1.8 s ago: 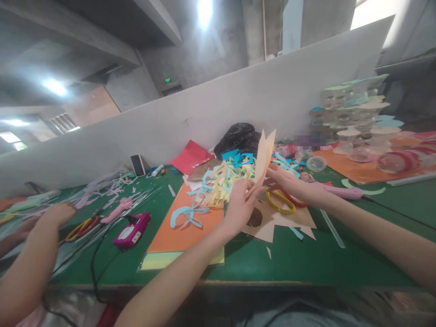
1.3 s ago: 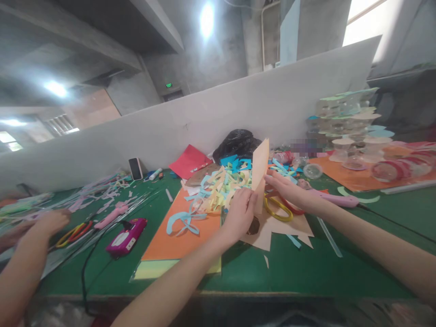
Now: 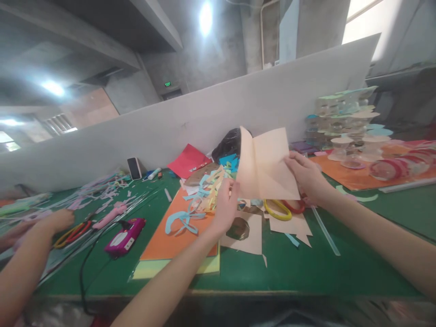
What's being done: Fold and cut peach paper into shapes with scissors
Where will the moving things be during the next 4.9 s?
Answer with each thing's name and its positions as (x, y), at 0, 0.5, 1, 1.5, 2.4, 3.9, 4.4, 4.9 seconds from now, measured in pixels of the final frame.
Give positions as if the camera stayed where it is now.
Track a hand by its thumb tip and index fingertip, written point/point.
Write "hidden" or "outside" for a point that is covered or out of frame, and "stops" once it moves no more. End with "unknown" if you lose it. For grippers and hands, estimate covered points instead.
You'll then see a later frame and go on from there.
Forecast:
creased peach paper sheet: (262, 167) (254, 165) (236, 160) (229, 156) (208, 156) (206, 168) (209, 166) (216, 168)
yellow-handled scissors: (274, 207) (274, 207) (274, 207) (273, 201) (275, 192) hidden (276, 190) (275, 188)
left hand: (237, 182)/(238, 192) (238, 179)/(237, 176) (226, 179)/(224, 171) (221, 174)/(215, 163) (208, 174)/(201, 166) (207, 177)/(202, 172) (210, 177)/(203, 168) (216, 179)/(210, 171)
right hand: (282, 160)/(282, 163) (280, 159)/(280, 165) (271, 189)/(276, 189) (272, 201)/(280, 201) (272, 201)/(285, 201) unknown

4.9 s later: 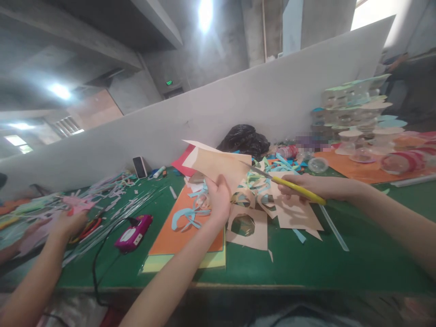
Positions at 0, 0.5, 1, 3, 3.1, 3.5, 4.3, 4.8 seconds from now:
creased peach paper sheet: (219, 164) (217, 165) (220, 164) (228, 164) (228, 162) (230, 162) (236, 158) (237, 159)
left hand: (220, 176)/(214, 168) (221, 176)/(214, 167) (221, 177)/(217, 173) (228, 178)/(224, 175) (228, 178)/(224, 175) (231, 177)/(227, 173) (233, 178)/(230, 172) (235, 179)/(232, 175)
right hand: (279, 192)/(280, 192) (275, 188)/(280, 193) (274, 188)/(283, 192) (269, 192)/(282, 193) (269, 191)/(282, 192) (269, 189)/(282, 192) (270, 184)/(280, 198) (270, 184)/(285, 196)

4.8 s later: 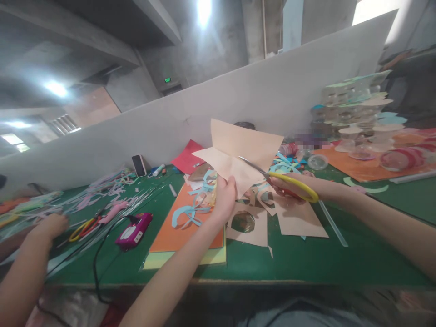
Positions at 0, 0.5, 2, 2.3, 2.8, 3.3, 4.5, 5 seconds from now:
creased peach paper sheet: (236, 156) (239, 156) (243, 155) (242, 154) (244, 154) (248, 155) (258, 162) (255, 170)
left hand: (235, 176)/(232, 172) (223, 170)/(222, 167) (228, 170)/(222, 163) (227, 171)/(225, 166) (227, 171)/(228, 170) (231, 171)/(232, 168) (241, 174)/(241, 170) (245, 176)/(246, 170)
right hand: (269, 181)/(284, 193) (272, 185)/(284, 189) (269, 186)/(275, 195) (266, 183)/(278, 196) (263, 184)/(279, 195) unknown

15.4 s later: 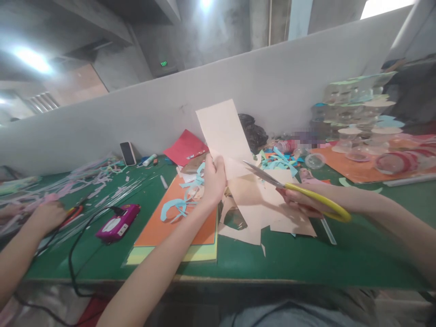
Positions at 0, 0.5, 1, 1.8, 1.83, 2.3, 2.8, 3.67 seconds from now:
creased peach paper sheet: (235, 165) (237, 167) (239, 167) (243, 168) (242, 168) (247, 168) (249, 168) (253, 167)
left hand: (221, 155)/(221, 158) (225, 155)/(225, 163) (226, 157)/(226, 162) (230, 156)/(232, 164) (230, 156)/(232, 165) (233, 160)/(237, 165) (234, 162)/(239, 167) (241, 163)/(244, 167)

